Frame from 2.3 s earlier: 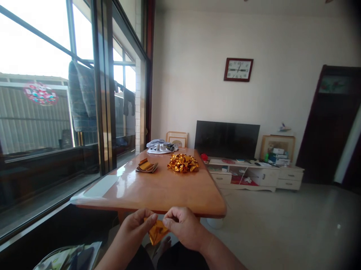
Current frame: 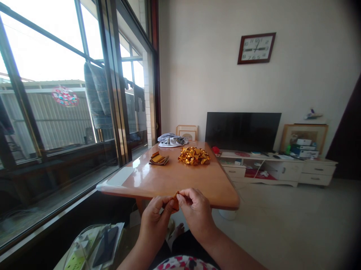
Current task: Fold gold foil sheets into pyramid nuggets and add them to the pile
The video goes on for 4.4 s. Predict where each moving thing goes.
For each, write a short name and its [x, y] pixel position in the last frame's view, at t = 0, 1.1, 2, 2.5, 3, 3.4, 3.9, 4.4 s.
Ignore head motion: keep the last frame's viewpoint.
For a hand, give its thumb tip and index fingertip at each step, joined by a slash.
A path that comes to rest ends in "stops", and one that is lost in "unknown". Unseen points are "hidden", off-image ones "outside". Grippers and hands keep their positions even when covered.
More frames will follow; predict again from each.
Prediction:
gold foil sheet being folded into a nugget: [175, 203] [175, 204] [176, 212] [177, 213] [176, 207] [172, 206] [166, 205] [167, 205]
left hand: [175, 204]/[176, 204] [175, 205]/[176, 204] [176, 204]/[178, 206] [177, 206]/[180, 209] [167, 211]/[168, 198] [158, 206]/[160, 199] [155, 207]/[160, 207] [155, 209]/[159, 203]
right hand: [182, 197]/[180, 198] [181, 196]/[181, 200] [180, 197]/[180, 199] [181, 197]/[183, 203] [186, 191]/[186, 197] [182, 191]/[182, 196] [176, 190]/[177, 196] [176, 194]/[179, 198]

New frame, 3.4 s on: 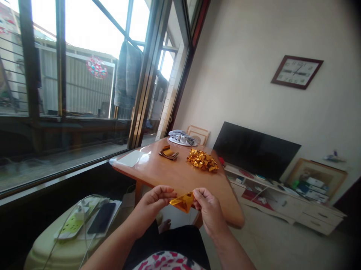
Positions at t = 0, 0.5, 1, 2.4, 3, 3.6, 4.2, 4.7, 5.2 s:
gold foil sheet being folded into a nugget: [183, 202] [177, 200] [178, 200] [175, 198] [173, 197] [175, 195] [177, 191] [181, 192] [181, 192]
left hand: [172, 198]/[173, 192] [169, 198]/[171, 199] [169, 200]/[171, 196] [167, 200]/[168, 197] [166, 195]/[166, 198] [169, 201]/[171, 200] [172, 194]/[170, 187] [176, 197]/[176, 187] [176, 197]/[176, 187]
right hand: [196, 191]/[194, 196] [190, 189]/[188, 195] [187, 192]/[188, 197] [188, 194]/[185, 196] [181, 197]/[183, 196] [183, 198]/[181, 197] [186, 196]/[182, 193] [189, 196]/[186, 189] [189, 198]/[186, 189]

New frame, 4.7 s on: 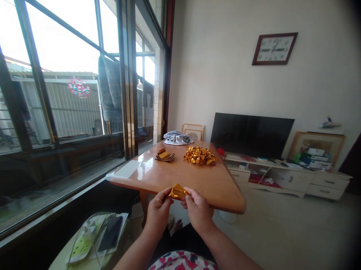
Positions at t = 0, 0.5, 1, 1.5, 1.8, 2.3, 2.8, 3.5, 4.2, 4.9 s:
gold foil sheet being folded into a nugget: [178, 192] [178, 192] [178, 193] [178, 193] [179, 194] [179, 196] [179, 197] [176, 198] [174, 205] [174, 206]
left hand: [173, 198]/[172, 188] [173, 198]/[173, 189] [173, 197]/[173, 189] [174, 200]/[175, 190] [173, 200]/[174, 191] [174, 202]/[176, 192] [175, 202]/[178, 195] [166, 193]/[169, 202] [169, 193]/[175, 198] [170, 193]/[175, 200]
right hand: [186, 195]/[183, 188] [186, 196]/[182, 188] [185, 197]/[181, 189] [185, 197]/[181, 190] [186, 197]/[182, 193] [187, 198]/[182, 196] [188, 198]/[184, 197] [187, 201]/[185, 195] [182, 212]/[177, 207] [183, 211]/[180, 211]

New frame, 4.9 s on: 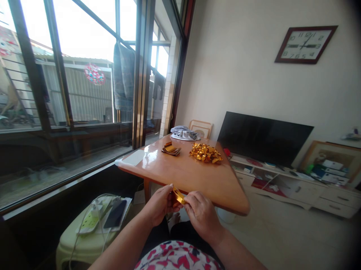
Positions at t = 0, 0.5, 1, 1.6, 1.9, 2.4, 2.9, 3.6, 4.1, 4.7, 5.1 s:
gold foil sheet being folded into a nugget: [178, 197] [177, 197] [178, 196] [180, 195] [181, 195] [180, 191] [182, 191] stops
left hand: [175, 185]/[179, 192] [175, 185]/[179, 192] [175, 186]/[181, 190] [176, 186]/[182, 191] [175, 184]/[182, 188] [171, 181]/[179, 181] [174, 184]/[181, 182] [185, 200]/[182, 185] [186, 199]/[183, 183] [180, 192]/[181, 185] [182, 196]/[184, 187]
right hand: [187, 203]/[184, 203] [188, 206]/[183, 201] [189, 204]/[184, 202] [189, 203]/[186, 203] [190, 203]/[186, 201] [194, 196]/[190, 198] [190, 194]/[185, 199] [192, 194]/[188, 199] [193, 192]/[189, 199] [194, 194]/[190, 189] [193, 195]/[189, 189]

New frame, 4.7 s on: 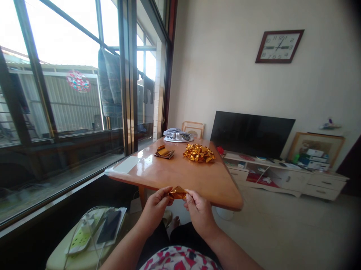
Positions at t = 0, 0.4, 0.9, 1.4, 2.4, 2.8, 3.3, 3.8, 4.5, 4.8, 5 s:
gold foil sheet being folded into a nugget: [178, 193] [178, 195] [178, 195] [179, 196] [178, 198] [179, 198] [178, 197] [171, 195] [165, 196] [164, 200] [164, 200]
left hand: [173, 196]/[174, 189] [175, 200]/[178, 190] [174, 200]/[178, 191] [172, 200]/[176, 192] [173, 200]/[177, 195] [173, 199]/[176, 198] [170, 196]/[173, 200] [168, 200]/[170, 201] [165, 201]/[166, 205] [166, 202]/[165, 208] [166, 201]/[166, 208]
right hand: [187, 196]/[183, 191] [187, 197]/[182, 191] [187, 199]/[183, 198] [188, 198]/[184, 197] [188, 198]/[183, 199] [189, 196]/[189, 203] [191, 195]/[190, 197] [184, 197]/[182, 201] [176, 198]/[174, 196] [173, 198]/[170, 195] [172, 198]/[169, 192]

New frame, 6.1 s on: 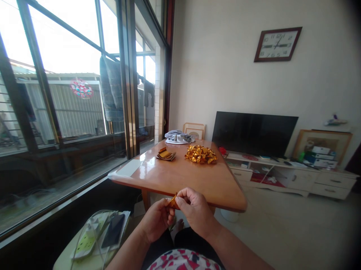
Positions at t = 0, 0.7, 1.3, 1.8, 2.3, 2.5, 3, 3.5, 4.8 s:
gold foil sheet being folded into a nugget: [173, 202] [174, 194] [179, 196] [179, 197] [180, 196] [179, 197] [178, 194] [182, 174] hidden
left hand: [172, 202]/[173, 205] [168, 195]/[171, 198] [173, 199]/[174, 197] [171, 198]/[171, 190] [172, 198]/[172, 197] [172, 199]/[173, 198] [169, 190]/[171, 194] [178, 184]/[173, 172] [189, 160]/[189, 161]
right hand: [177, 198]/[177, 203] [189, 196]/[189, 201] [189, 192]/[189, 203] [190, 195]/[193, 206] [190, 195]/[193, 206] [189, 196]/[192, 206] [186, 193]/[189, 203] [190, 179]/[189, 183] unknown

